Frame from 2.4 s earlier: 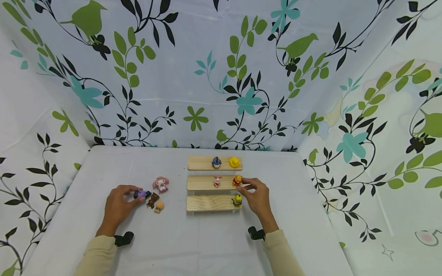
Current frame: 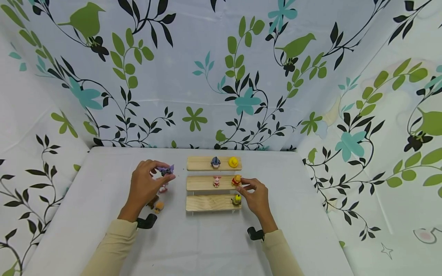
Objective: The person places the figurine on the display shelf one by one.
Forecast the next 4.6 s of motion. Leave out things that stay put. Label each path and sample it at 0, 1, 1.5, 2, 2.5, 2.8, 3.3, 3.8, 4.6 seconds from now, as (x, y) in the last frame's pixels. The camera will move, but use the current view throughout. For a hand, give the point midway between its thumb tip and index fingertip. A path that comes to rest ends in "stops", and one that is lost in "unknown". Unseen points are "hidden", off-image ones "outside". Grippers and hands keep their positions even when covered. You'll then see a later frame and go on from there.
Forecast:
purple figurine: (166, 171) (174, 164) (180, 163) (186, 163) (191, 162) (194, 162) stops
left hand: (168, 171) (176, 166) (181, 164) (187, 164) (193, 162) (195, 162) (196, 163) (195, 162) (181, 163)

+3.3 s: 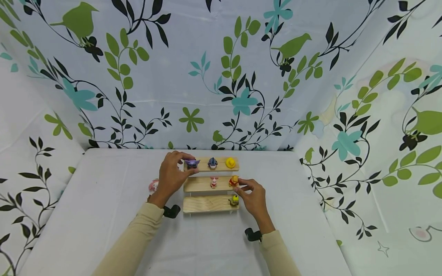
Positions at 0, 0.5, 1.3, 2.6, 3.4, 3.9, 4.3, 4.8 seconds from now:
left hand: (193, 164) (192, 163) (178, 164) (152, 177) (154, 181) (155, 182) stops

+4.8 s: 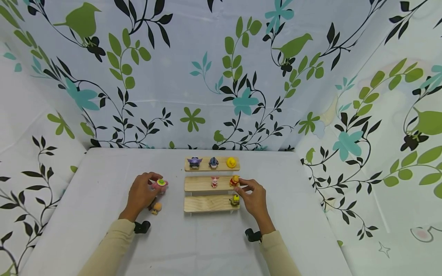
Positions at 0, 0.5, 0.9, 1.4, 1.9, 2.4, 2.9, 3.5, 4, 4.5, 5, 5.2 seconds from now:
pink figurine with green and white hat: (160, 185) (160, 187) (160, 186) (165, 182) (169, 179) (177, 180) (188, 180) (195, 182) stops
left hand: (159, 183) (158, 186) (158, 186) (163, 181) (168, 179) (175, 179) (186, 179) (192, 180) (193, 180) (192, 180) (181, 180) (173, 179)

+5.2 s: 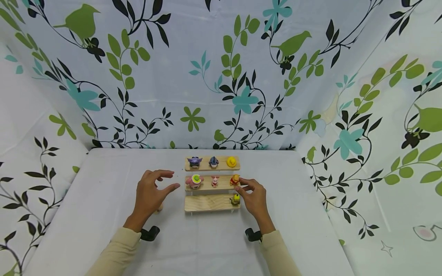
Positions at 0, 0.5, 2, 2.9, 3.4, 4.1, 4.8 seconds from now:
left hand: (173, 179) (155, 178) (150, 196) (152, 195) (149, 200) (149, 196) (153, 192)

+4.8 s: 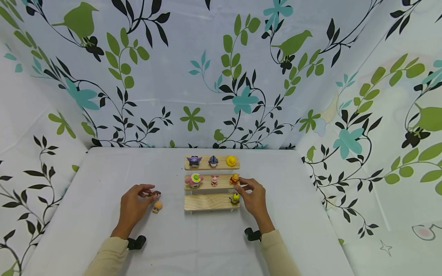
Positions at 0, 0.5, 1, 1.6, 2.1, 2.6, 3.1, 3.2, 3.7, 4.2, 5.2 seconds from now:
brown figurine: (153, 194) (155, 194) (156, 196) (161, 191) (171, 188) (182, 189) (196, 194) (198, 195) (208, 196) (213, 198) (215, 199)
left hand: (153, 192) (157, 193) (156, 194) (161, 189) (170, 186) (182, 189) (196, 193) (198, 194) (209, 195) (214, 197) (213, 197)

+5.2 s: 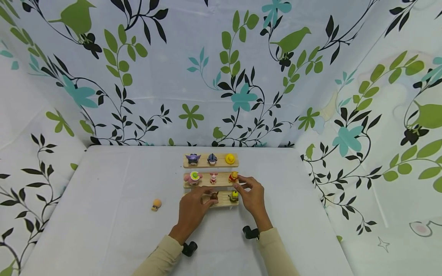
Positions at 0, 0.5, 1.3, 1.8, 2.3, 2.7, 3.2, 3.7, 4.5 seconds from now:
small peach figurine: (157, 205) (157, 205) (157, 205) (157, 205) (161, 205) (164, 206) (164, 205) (173, 201) (191, 199)
left hand: (212, 195) (199, 195) (161, 194) (150, 199) (159, 202) (163, 205) (163, 203) (174, 198) (191, 197)

